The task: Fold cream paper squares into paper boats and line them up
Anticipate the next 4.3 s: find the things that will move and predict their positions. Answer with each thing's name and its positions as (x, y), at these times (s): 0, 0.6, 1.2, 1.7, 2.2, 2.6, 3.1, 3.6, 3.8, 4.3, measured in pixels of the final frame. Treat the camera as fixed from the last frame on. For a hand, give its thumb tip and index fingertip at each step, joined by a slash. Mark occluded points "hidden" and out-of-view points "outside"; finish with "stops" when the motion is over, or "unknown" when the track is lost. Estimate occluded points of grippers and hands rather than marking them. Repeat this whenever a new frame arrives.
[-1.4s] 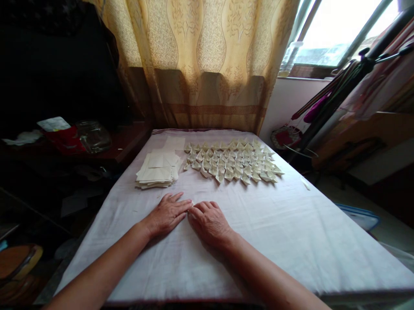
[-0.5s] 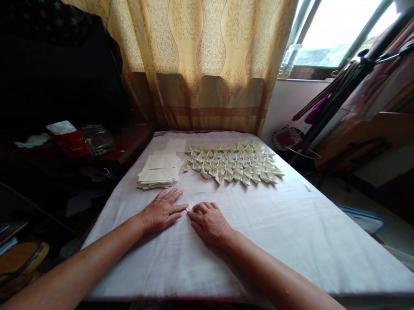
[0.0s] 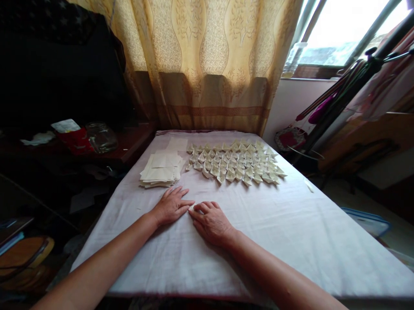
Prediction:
cream folded paper boat: (192, 208) (192, 207) (194, 208) (193, 208) (194, 209) (193, 205) (195, 199) (196, 203) stops
left hand: (188, 208)/(193, 204) (190, 203)/(191, 201) (188, 207)/(190, 206) (190, 207)/(190, 208) (193, 205)/(192, 211) (187, 198)/(187, 201) (186, 197)/(186, 198) (190, 210)/(195, 206) (190, 207)/(193, 208) (192, 208)/(192, 199)
right hand: (193, 222)/(188, 212) (193, 220)/(191, 218) (199, 212)/(199, 206) (195, 210)/(195, 205) (195, 206)/(193, 209) (199, 202)/(198, 205) (204, 198)/(203, 200) (201, 202)/(199, 204) (202, 201)/(201, 204) (197, 208)/(197, 201)

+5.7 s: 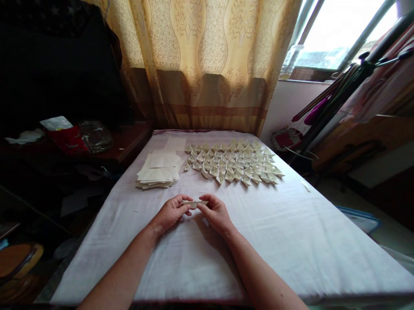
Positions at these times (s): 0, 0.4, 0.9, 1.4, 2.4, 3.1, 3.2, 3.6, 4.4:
cream folded paper boat: (195, 204) (195, 205) (194, 207) (194, 207) (194, 210) (194, 207) (194, 208) (194, 203) (244, 185)
right hand: (197, 204)/(199, 200) (197, 207)/(196, 203) (193, 209)/(195, 203) (199, 208)/(196, 202) (196, 207)/(195, 211) (200, 207)/(197, 210) (200, 207)/(197, 211) (197, 205)/(196, 205) (243, 190)/(243, 194)

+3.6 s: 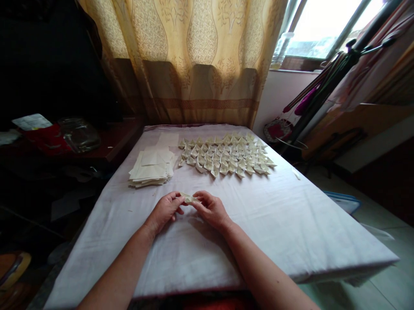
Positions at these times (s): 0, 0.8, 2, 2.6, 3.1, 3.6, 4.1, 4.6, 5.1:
cream folded paper boat: (188, 199) (237, 178) (234, 179) stops
black smartphone: hidden hidden outside outside (103, 209) (128, 210) (130, 212) (130, 211) (138, 206)
left hand: (189, 198)/(187, 200) (186, 197)/(185, 196) outside outside (98, 199)/(132, 184) (122, 195)/(151, 188) (123, 197)/(152, 188) (122, 196)/(153, 186) (127, 192)/(157, 185)
right hand: (192, 200)/(191, 200) (237, 182)/(237, 186) (242, 187)/(240, 184) (236, 185)/(234, 182) (227, 193)/(222, 192) (223, 198)/(219, 197) (223, 200)/(218, 199) stops

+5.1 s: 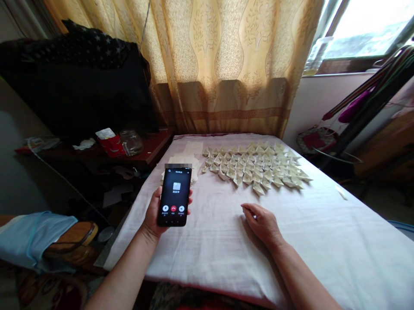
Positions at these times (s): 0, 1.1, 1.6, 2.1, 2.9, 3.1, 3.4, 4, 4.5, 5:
black smartphone: (175, 195) hidden hidden hidden hidden hidden hidden hidden (68, 208) (68, 208)
cream paper sheet: (194, 173) (194, 173) (194, 173) (194, 173) (194, 173) (194, 173) (194, 173) (194, 173) (190, 152) (187, 150)
right hand: (245, 209)/(240, 208) (244, 210)/(238, 209) (244, 210)/(238, 209) (239, 201)/(233, 200) (250, 190)/(259, 173) (243, 188)/(246, 173) (224, 191)/(218, 185) (222, 192)/(216, 192) (221, 192)/(217, 193) (225, 203)/(219, 202)

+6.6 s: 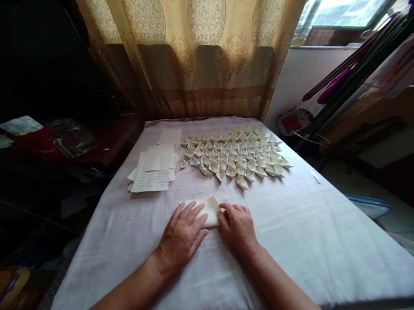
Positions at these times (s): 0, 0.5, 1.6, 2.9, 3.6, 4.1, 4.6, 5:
cream paper sheet: (202, 212) (199, 209) (199, 207) (203, 213) (200, 218) (200, 219) (203, 221) (205, 223)
left hand: (203, 230)/(207, 216) (212, 242)/(213, 218) (213, 241)/(212, 219) (200, 249)/(208, 228) (181, 242)/(187, 233) (185, 224)/(185, 234) (191, 239)/(198, 222) (196, 232)/(196, 235)
right hand: (221, 212)/(218, 209) (220, 210)/(218, 213) (214, 216)/(217, 216) (223, 221)/(219, 216) (222, 221)/(219, 216) (205, 232)/(197, 225) (217, 228)/(211, 230) (222, 227)/(218, 229)

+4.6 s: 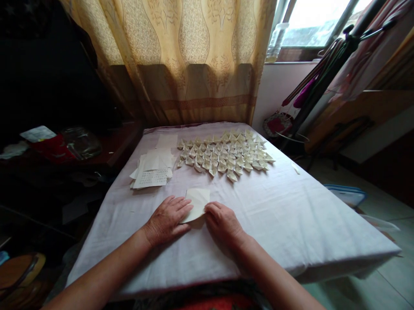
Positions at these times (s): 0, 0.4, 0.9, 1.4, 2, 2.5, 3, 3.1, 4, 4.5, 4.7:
left hand: (188, 224)/(194, 209) (192, 216)/(191, 220) (192, 211)/(195, 202) (202, 227)/(204, 210) (202, 225)/(204, 209) (203, 226)/(204, 210) (200, 231)/(204, 213) (197, 232)/(203, 214) (199, 215)/(193, 214) (191, 205)/(196, 205) (190, 209)/(195, 207)
right hand: (210, 214)/(204, 216) (214, 213)/(211, 214) (207, 202)/(206, 196) (207, 201)/(207, 198) (206, 201)/(203, 199) (205, 204)/(203, 199) (210, 206)/(204, 200) (209, 206)/(204, 200) (208, 205)/(205, 201) (208, 208)/(203, 206) (204, 212)/(201, 213)

